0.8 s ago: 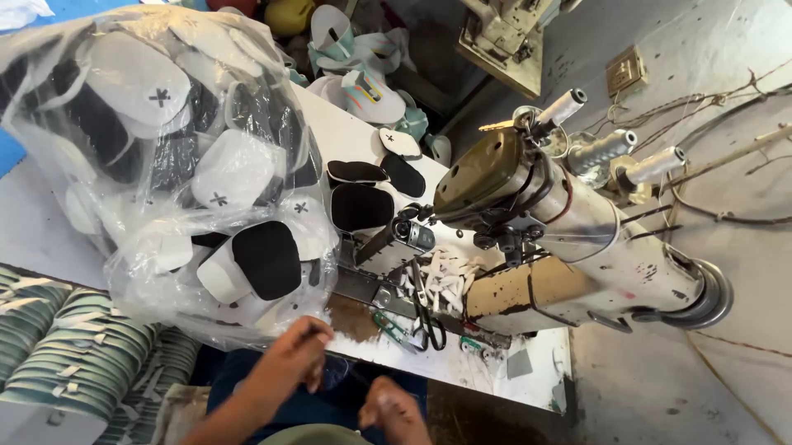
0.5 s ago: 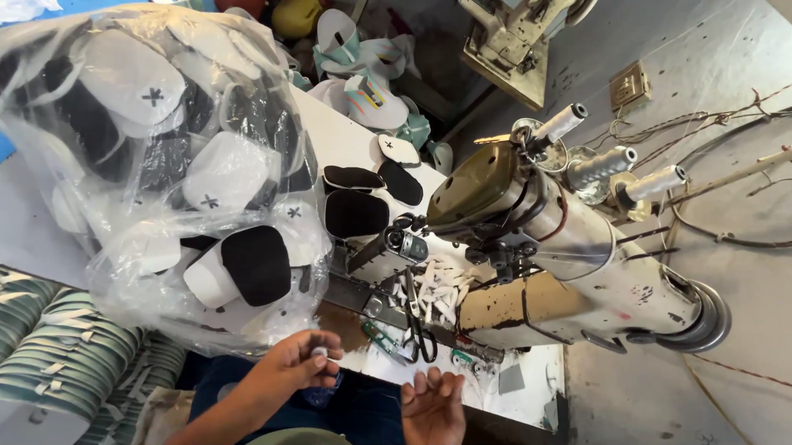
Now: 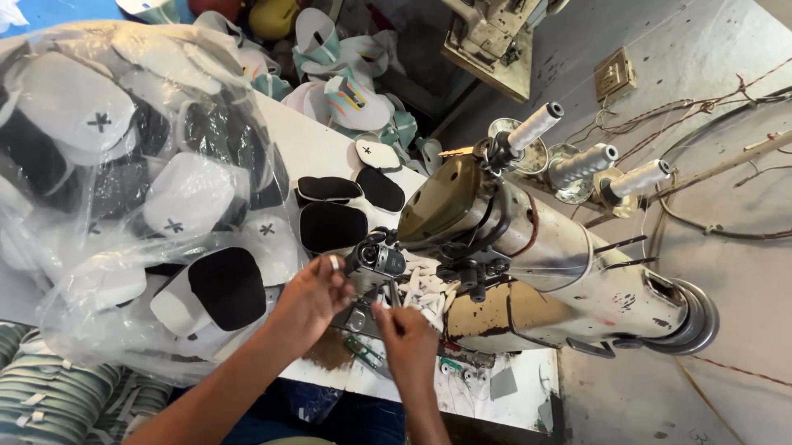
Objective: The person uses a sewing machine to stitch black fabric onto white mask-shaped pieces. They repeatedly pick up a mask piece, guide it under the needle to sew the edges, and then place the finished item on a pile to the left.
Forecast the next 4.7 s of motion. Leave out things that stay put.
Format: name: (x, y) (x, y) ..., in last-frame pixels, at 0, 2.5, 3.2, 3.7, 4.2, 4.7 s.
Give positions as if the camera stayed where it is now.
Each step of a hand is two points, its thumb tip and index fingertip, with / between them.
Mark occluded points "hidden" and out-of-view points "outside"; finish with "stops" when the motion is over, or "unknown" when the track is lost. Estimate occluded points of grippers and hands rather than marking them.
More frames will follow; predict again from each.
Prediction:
small thread bobbin: (333, 263) (373, 252) stops
left hand: (323, 261)/(333, 272) (326, 192)/(329, 197) (382, 249)/(374, 220) (376, 289)/(381, 288) (369, 295)/(374, 294) (361, 298)/(360, 294)

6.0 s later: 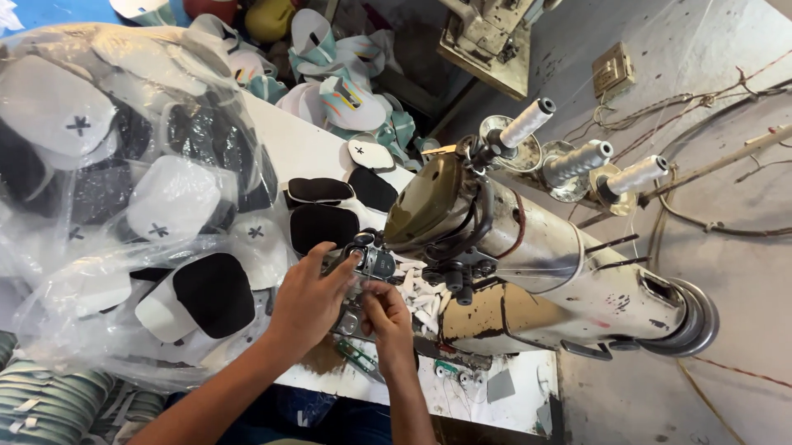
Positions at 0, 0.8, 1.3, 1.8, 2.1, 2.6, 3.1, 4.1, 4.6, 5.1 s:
green thread snips: (361, 360) (361, 360) (361, 360) (363, 351) (367, 347) (393, 371) (356, 345) (363, 345) (366, 345) (360, 351)
metal bobbin cover: (348, 324) (348, 324) (348, 324) (348, 324) (348, 324) (348, 324) (348, 324) (343, 338) (340, 344) (336, 255)
left hand: (348, 283)/(355, 256) (352, 279)/(361, 255) (373, 296)/(361, 258) (359, 286)/(360, 278) (351, 306)/(351, 299) (327, 324)/(330, 323) (318, 356)/(318, 355) (332, 391)/(324, 384) (337, 351)/(339, 340) (338, 253)/(339, 242)
right hand: (369, 295)/(364, 290) (349, 366)/(342, 362) (335, 425)/(319, 420) (353, 373)/(361, 355) (360, 362)/(368, 343) (387, 378)/(399, 375) (364, 345)/(348, 341) (357, 331)/(342, 311) (350, 345)/(349, 347) (346, 345)/(361, 357)

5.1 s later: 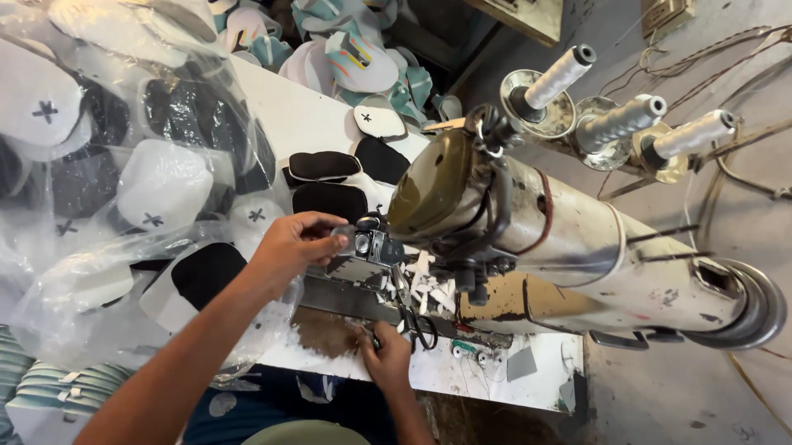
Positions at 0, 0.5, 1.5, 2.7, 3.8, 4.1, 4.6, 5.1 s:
green thread snips: (374, 339) (372, 340) (373, 323) stops
metal bobbin cover: (343, 240) (347, 234) (362, 243) hidden hidden hidden hidden hidden
black and white fabric piece: (329, 203) (329, 203) (319, 224) (340, 240) (362, 214) stops
black and white fabric piece: (210, 274) (210, 274) (210, 274) (210, 274) (210, 274) (210, 274) (220, 292) (250, 320)
left hand: (343, 239)/(345, 225) (355, 255)/(367, 223) (314, 225)/(319, 211) (364, 284)/(356, 250) (366, 242)/(375, 215) (343, 275)/(339, 242) (211, 316)/(173, 281) (211, 340)/(170, 294)
right hand: (359, 330)/(376, 342) (359, 329)/(376, 344) (363, 327)/(383, 318) (405, 250)/(414, 247) (546, 323)/(560, 337) (532, 318)/(543, 328) (333, 361)/(341, 350) (297, 377)/(305, 352)

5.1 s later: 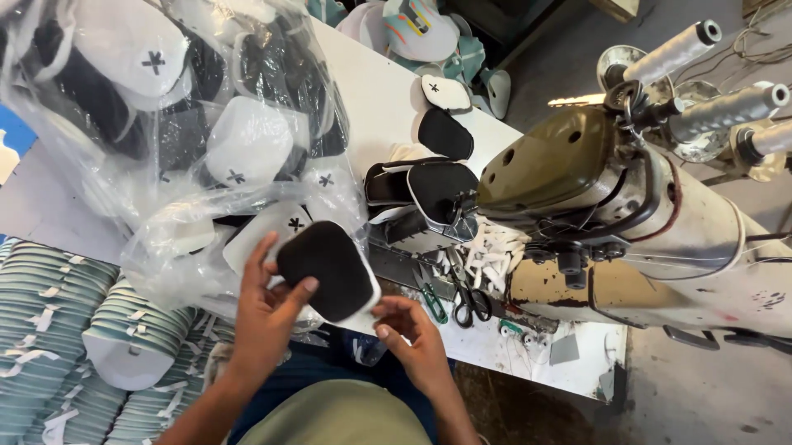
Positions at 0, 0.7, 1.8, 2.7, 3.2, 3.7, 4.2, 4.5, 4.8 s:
black and white fabric piece: (328, 271) (386, 296) (425, 214) (419, 196) (413, 211) (429, 211) (452, 181) (447, 184) (447, 184)
black and white fabric piece: (262, 237) (262, 237) (262, 237) (262, 237) (262, 237) (262, 237) (262, 237) (262, 237) (285, 229)
left hand: (309, 282)/(273, 235) (399, 336)/(413, 299) (443, 254)/(451, 204) (447, 239)/(441, 191) (414, 233)/(411, 205) (447, 252)/(448, 223) (457, 197)/(461, 185) (409, 243)/(410, 214) (321, 258)/(317, 234)
right hand: (380, 326)/(384, 305) (421, 312)/(422, 295) (453, 255)/(467, 258) (461, 236)/(476, 250) (464, 232)/(478, 249) (459, 249)/(476, 256) (630, 300)/(673, 327) (556, 294)/(567, 293) (444, 292)/(449, 276)

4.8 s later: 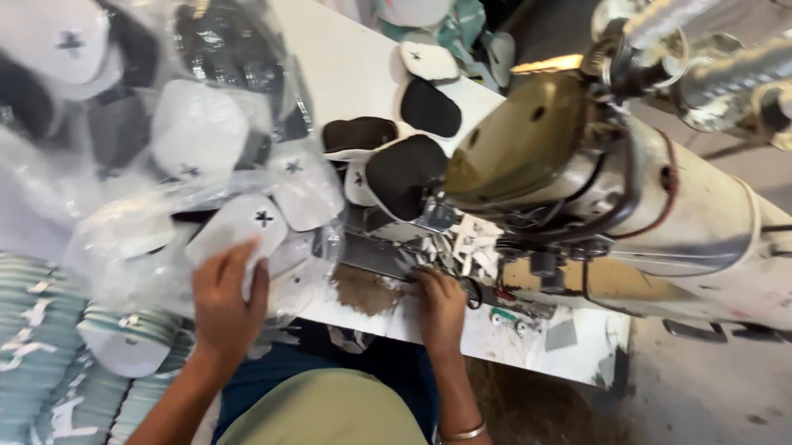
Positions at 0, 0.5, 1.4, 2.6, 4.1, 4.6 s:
black and white fabric piece: (238, 232) (302, 278) (345, 299) (366, 310) (400, 188) (396, 164)
left hand: (269, 267)/(258, 242) (292, 306)/(295, 285) (320, 316)/(335, 275) (371, 345)/(381, 308) (390, 239)/(414, 177) (396, 213)/(404, 140)
right hand: (415, 289)/(419, 272) (382, 310)/(367, 297) (372, 337)/(388, 310) (383, 345)/(401, 308) (412, 244)/(429, 250) (421, 220)/(437, 241)

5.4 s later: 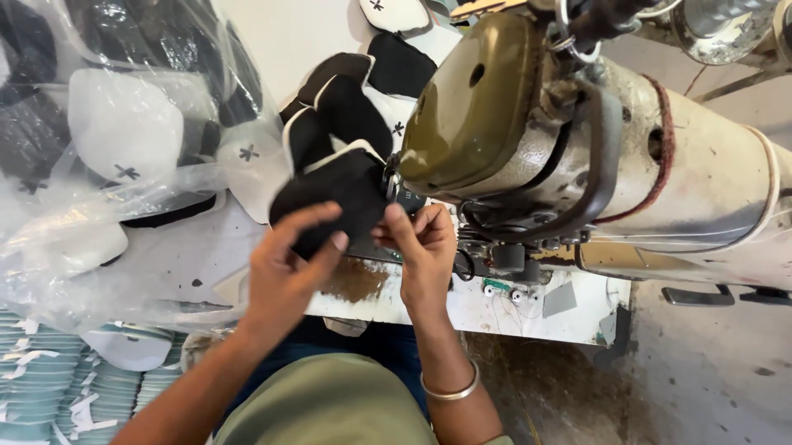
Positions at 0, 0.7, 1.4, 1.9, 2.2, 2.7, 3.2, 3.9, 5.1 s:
black and white fabric piece: (329, 201) (344, 151) (346, 159) stops
black and white fabric piece: hidden hidden hidden hidden (222, 214) (252, 254) (295, 297) (292, 294) (299, 287)
left hand: (341, 240)/(333, 212) (368, 201)/(363, 166) (183, 211)/(150, 153) (181, 166)/(158, 115) (251, 277)/(230, 235) (231, 281)/(213, 252) (237, 294)/(241, 257) (266, 293)/(270, 267) (278, 281)/(277, 250)
right hand: (396, 211)/(417, 228) (614, 258)/(646, 280) (373, 397)/(399, 374) unknown

